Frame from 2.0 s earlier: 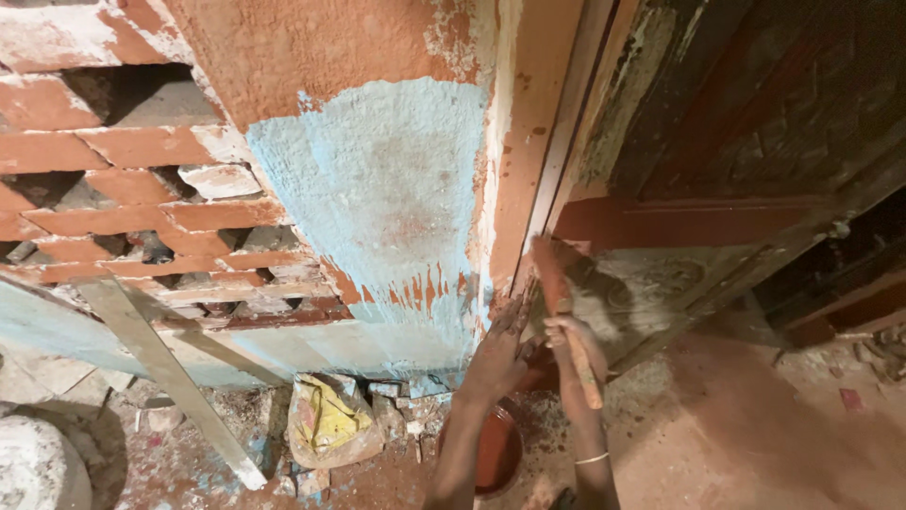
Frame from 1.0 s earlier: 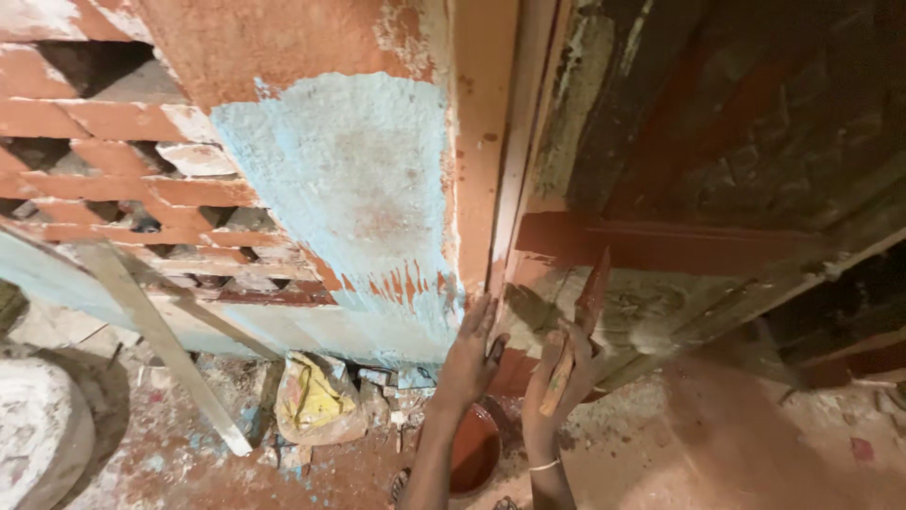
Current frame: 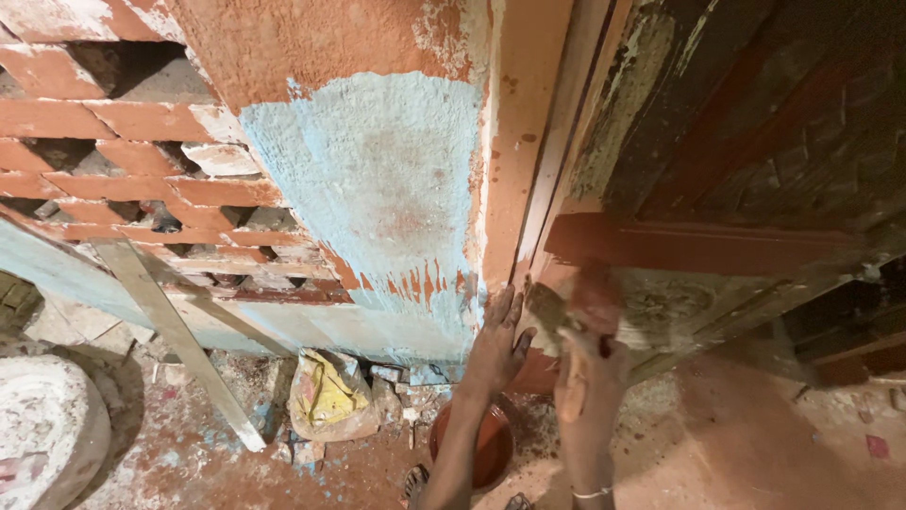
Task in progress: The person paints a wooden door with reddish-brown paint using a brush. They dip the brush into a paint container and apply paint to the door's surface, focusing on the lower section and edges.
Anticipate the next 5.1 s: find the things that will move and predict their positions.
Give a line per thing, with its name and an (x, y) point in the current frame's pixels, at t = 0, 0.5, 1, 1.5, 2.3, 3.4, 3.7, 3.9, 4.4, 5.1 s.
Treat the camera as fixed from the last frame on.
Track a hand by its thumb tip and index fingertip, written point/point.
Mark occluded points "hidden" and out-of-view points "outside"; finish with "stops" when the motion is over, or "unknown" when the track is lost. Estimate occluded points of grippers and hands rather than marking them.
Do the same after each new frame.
wide paintbrush with wooden handle: (587, 333) (538, 323) (570, 320) (597, 322) (575, 319) (564, 323) (545, 322) (613, 336) (548, 329) (549, 328)
left hand: (534, 331)/(518, 287) (528, 350)/(537, 308) (543, 341)/(528, 299) (551, 338)/(534, 295) (543, 343)/(529, 297) (527, 357)/(535, 318) (528, 365)/(535, 333) (551, 345)/(536, 304) (542, 365)/(551, 331) (554, 364)/(562, 334)
right hand: (563, 352)/(562, 329) (525, 350)/(528, 327) (552, 334)/(554, 317) (580, 337)/(585, 320) (558, 334)/(561, 317) (552, 339)/(552, 321) (535, 346)/(539, 325) (591, 339)/(599, 325) (546, 352)/(548, 334) (547, 353)/(549, 335)

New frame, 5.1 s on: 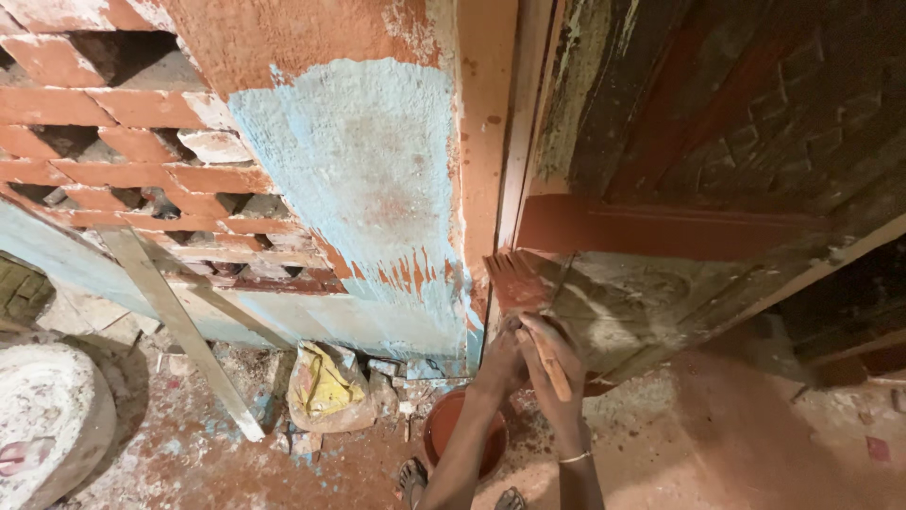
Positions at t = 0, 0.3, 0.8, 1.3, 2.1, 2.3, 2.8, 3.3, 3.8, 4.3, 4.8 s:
wide paintbrush with wooden handle: (528, 313) (620, 322) (591, 318) (621, 320) (654, 337) (684, 337) (585, 327) (542, 314) (566, 321) (524, 312) (533, 318)
left hand: (538, 351)/(546, 322) (550, 337)/(533, 292) (549, 344)/(530, 297) (578, 356)/(558, 301) (563, 372)/(550, 318) (587, 369)/(566, 314) (564, 344)/(537, 295) (544, 347)/(530, 303) (531, 320)/(505, 270) (520, 331)/(516, 288) (531, 337)/(516, 297)
right hand: (526, 337)/(528, 319) (603, 329)/(606, 316) (578, 334)/(582, 319) (613, 332)/(621, 323) (652, 338)/(662, 332) (671, 342)/(679, 336) (581, 343)/(585, 329) (542, 332)/(541, 319) (557, 329)/(561, 314) (524, 327)/(523, 318) (536, 328)/(535, 320)

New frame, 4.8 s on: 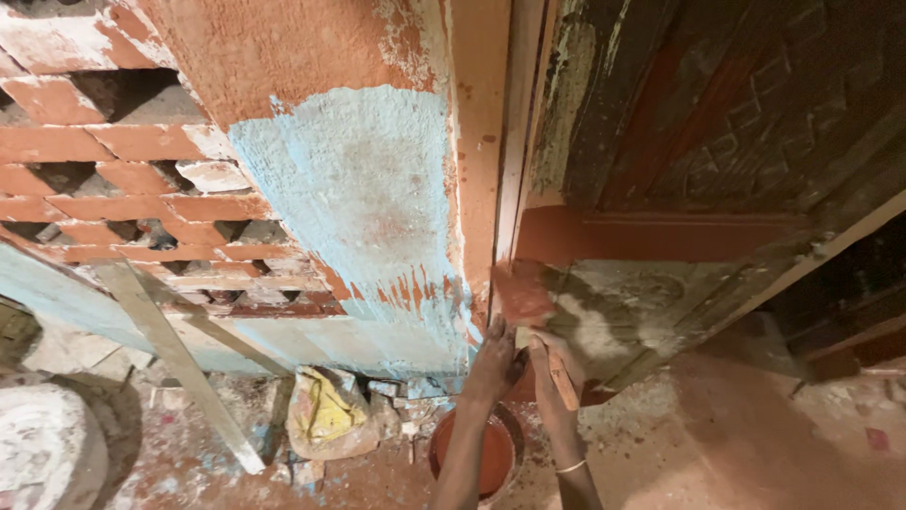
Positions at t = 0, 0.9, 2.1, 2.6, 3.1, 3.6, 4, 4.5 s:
wide paintbrush with wooden handle: (535, 329) (539, 326) (549, 328) (602, 332) (542, 331) (552, 330) (548, 335) (525, 330)
left hand: (533, 347)/(515, 309) (533, 347)/(517, 305) (525, 327)/(518, 306) (536, 333)/(519, 292) (533, 342)/(530, 302) (511, 330)/(499, 291) (506, 328)/(496, 290) (512, 342)/(509, 308)
right hand: (539, 338)/(537, 331) (544, 337)/(539, 327) (547, 338)/(545, 327) (583, 337)/(585, 328) (538, 346)/(537, 338) (546, 349)/(545, 337) (545, 348)/(547, 338) (527, 340)/(525, 332)

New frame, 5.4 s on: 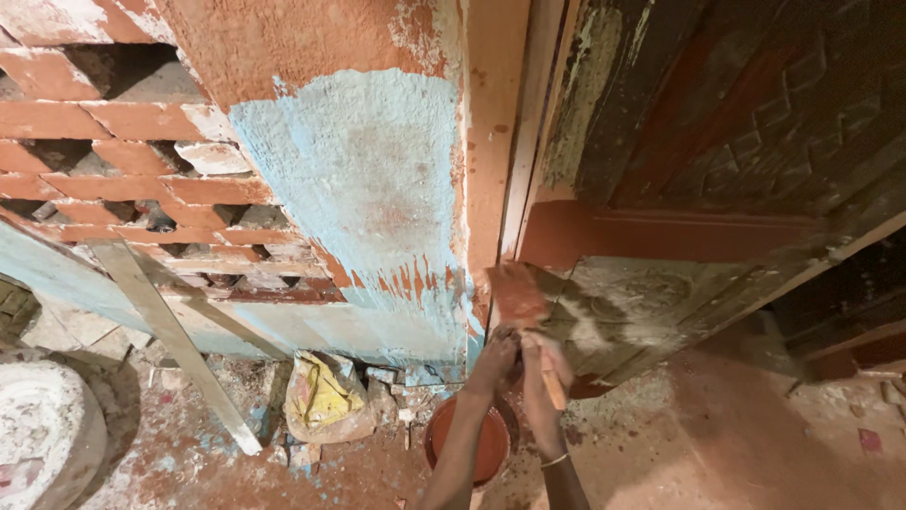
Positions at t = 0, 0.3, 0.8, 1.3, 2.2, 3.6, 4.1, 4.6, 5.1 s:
wide paintbrush with wooden handle: (528, 327) (594, 332) (578, 328) (525, 328) (742, 303) (770, 317) (774, 332) (790, 336) (799, 319)
left hand: (530, 347)/(527, 309) (535, 340)/(523, 299) (539, 340)/(528, 303) (535, 351)/(537, 333) (616, 312)/(604, 266) (704, 309)/(674, 261) (697, 316)/(672, 266) (689, 328)/(660, 280) (681, 321)/(647, 280)
right hand: (534, 338)/(532, 328) (584, 336)/(582, 329) (574, 334)/(573, 324) (539, 337)/(532, 329) (758, 323)/(750, 312) (774, 337)/(773, 327) (775, 341)/(773, 330) (776, 350)/(781, 338) (775, 338)/(783, 324)

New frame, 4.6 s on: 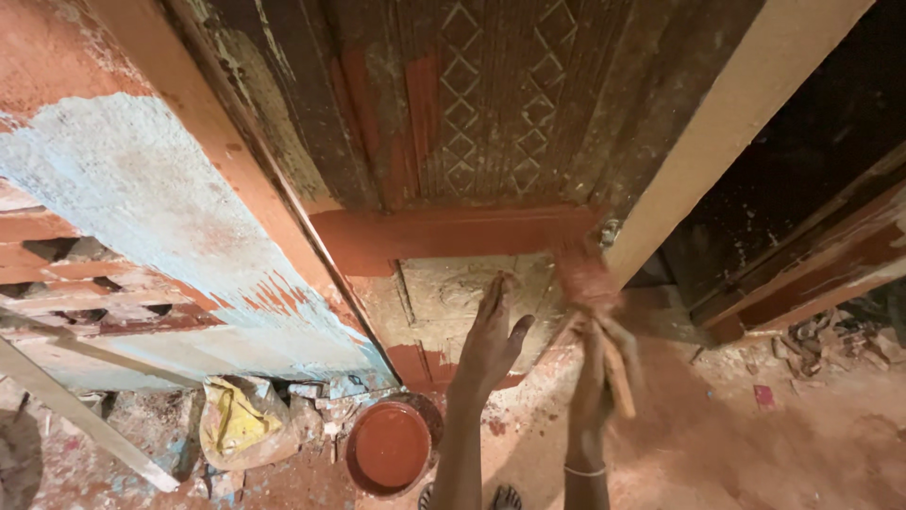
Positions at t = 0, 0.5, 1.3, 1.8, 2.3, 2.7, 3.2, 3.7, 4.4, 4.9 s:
wide paintbrush with wooden handle: (596, 317) (604, 301) (563, 304) (686, 321) (612, 297) (612, 298) (580, 294) (553, 312) stops
left hand: (529, 317)/(503, 274) (521, 311)/(489, 275) (526, 321)/(497, 281) (518, 317)/(494, 275) (531, 324)/(507, 279) (528, 323)/(503, 284) (524, 320)/(500, 287) (520, 318)/(499, 285) (501, 311)/(485, 281) (499, 314)/(486, 282)
right hand: (585, 332)/(590, 320) (585, 321)/(593, 306) (558, 326)/(566, 308) (612, 297)/(625, 278) (596, 319)/(613, 306) (596, 325)/(606, 311) (573, 318)/(574, 304) (560, 325)/(560, 310) stops

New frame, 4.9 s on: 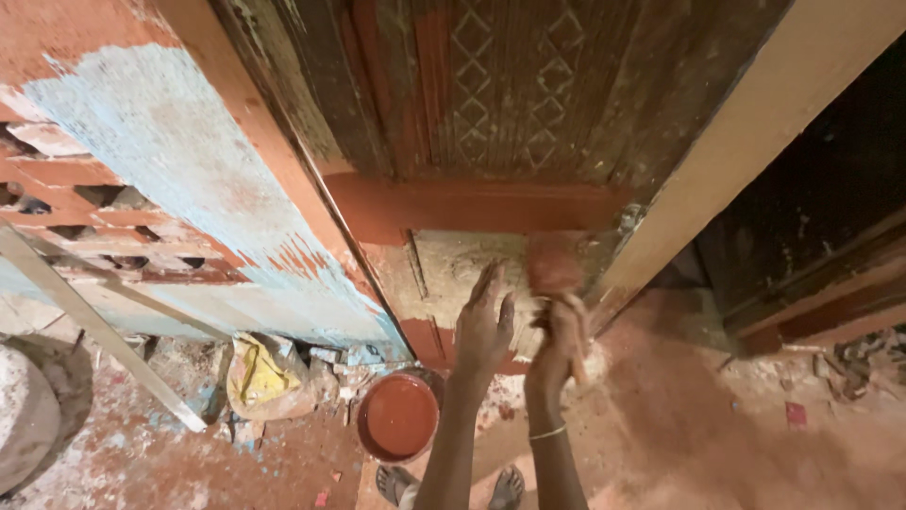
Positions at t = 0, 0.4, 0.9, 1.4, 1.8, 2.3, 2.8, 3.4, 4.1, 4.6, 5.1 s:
wide paintbrush with wooden handle: (561, 299) (623, 309) (556, 303) (569, 303) (582, 309) (600, 285) (628, 292) (587, 287) (623, 280) (674, 288) (594, 285)
left hand: (510, 294)/(500, 262) (510, 292)/(498, 259) (506, 286)/(494, 251) (509, 291)/(498, 253) (526, 293)/(509, 255) (536, 302)/(529, 273) (540, 301)/(527, 276) (508, 295)/(502, 264) (535, 292)/(529, 265) (552, 284)/(546, 261) (555, 286)/(547, 258)
right hand: (568, 310)/(567, 295) (615, 320)/(622, 308) (571, 314)/(567, 301) (579, 314)/(579, 299) (583, 315)/(580, 303) (585, 305)/(591, 292) (616, 313)/(622, 297) (592, 299)/(583, 291) (617, 305)/(623, 297) (652, 303)/(659, 306) (604, 298)/(606, 300)

